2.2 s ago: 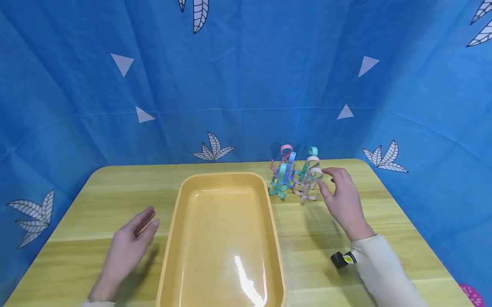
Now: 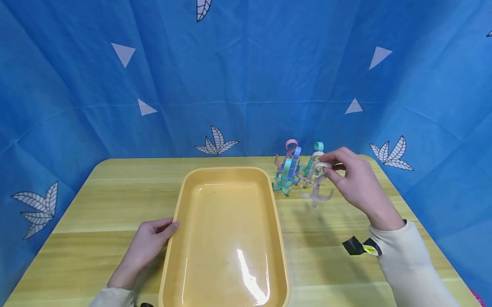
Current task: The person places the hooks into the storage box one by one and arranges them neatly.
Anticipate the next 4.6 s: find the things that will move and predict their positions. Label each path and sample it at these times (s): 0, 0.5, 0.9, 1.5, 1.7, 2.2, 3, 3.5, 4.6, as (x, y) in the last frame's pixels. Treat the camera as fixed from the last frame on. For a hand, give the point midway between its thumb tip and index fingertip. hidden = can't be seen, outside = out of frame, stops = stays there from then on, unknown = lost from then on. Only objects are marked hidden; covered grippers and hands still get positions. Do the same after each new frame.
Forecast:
beige plastic four-prong hook: (317, 184) (303, 182) (280, 185) (258, 183) (251, 184) (236, 187) (213, 191) stops
right hand: (323, 166) (307, 165) (284, 167) (261, 167) (253, 168) (234, 170) (209, 175) (207, 176) (258, 155)

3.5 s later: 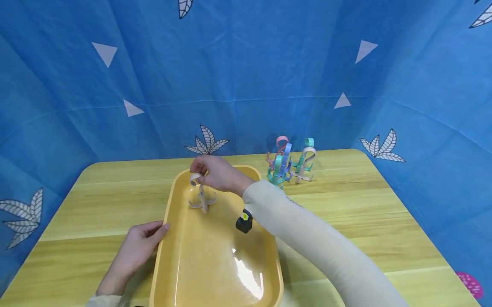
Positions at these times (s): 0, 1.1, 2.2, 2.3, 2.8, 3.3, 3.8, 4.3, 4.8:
right hand: (196, 176) (247, 153) (301, 145) (305, 144) (314, 149) (313, 151) (315, 152) (315, 147) (313, 146)

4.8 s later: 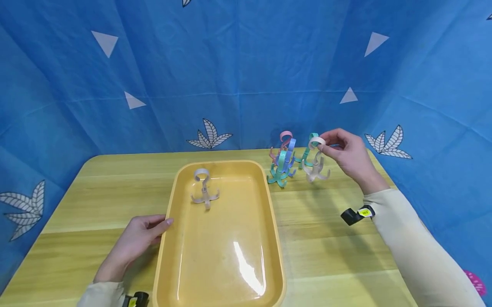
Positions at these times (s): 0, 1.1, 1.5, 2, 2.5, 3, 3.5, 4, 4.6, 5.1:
beige plastic four-prong hook: (317, 159) (267, 169) (251, 169) (244, 179) (241, 187) (247, 187) stops
right hand: (319, 143) (266, 152) (250, 153) (243, 163) (242, 169) (248, 170) (256, 166) (276, 162) (309, 146) (318, 135)

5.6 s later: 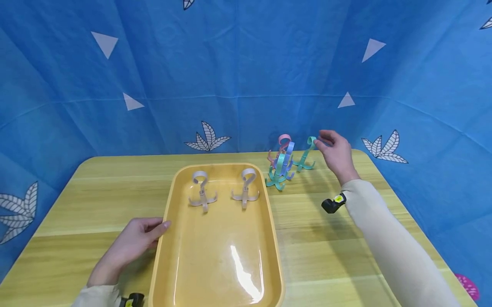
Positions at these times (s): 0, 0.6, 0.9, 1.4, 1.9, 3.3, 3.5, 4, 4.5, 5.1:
teal plastic four-prong hook: (307, 153) (307, 153) (306, 154) (308, 154) (312, 157) (310, 169) (306, 171) (292, 178) (275, 188) (244, 204)
right hand: (318, 136) (312, 139) (312, 138) (315, 138) (320, 139) (316, 149) (311, 152) (295, 159) (277, 169) (240, 188)

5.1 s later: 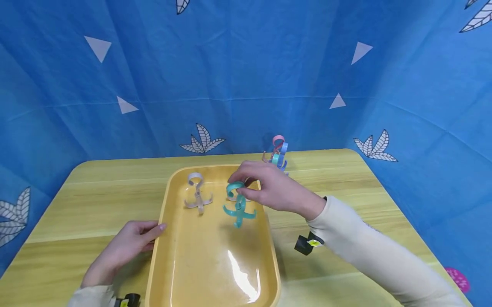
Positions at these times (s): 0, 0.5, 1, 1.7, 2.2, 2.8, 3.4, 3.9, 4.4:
teal plastic four-prong hook: (239, 205) (217, 215) (202, 223) stops
right hand: (235, 188) (212, 198) (196, 208) (198, 202) (229, 176) (264, 155) (284, 145) stops

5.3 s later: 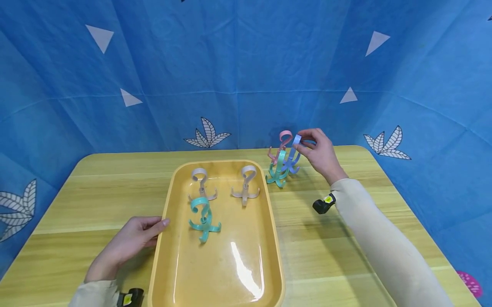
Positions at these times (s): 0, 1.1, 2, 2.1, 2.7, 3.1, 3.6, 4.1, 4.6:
blue plastic four-prong hook: (292, 155) (312, 147) (319, 159) (318, 161) (305, 171) (289, 182) (264, 193) (247, 207) (245, 214)
right hand: (296, 140) (318, 131) (328, 140) (326, 142) (310, 152) (292, 163) (266, 175) (248, 188) (243, 198)

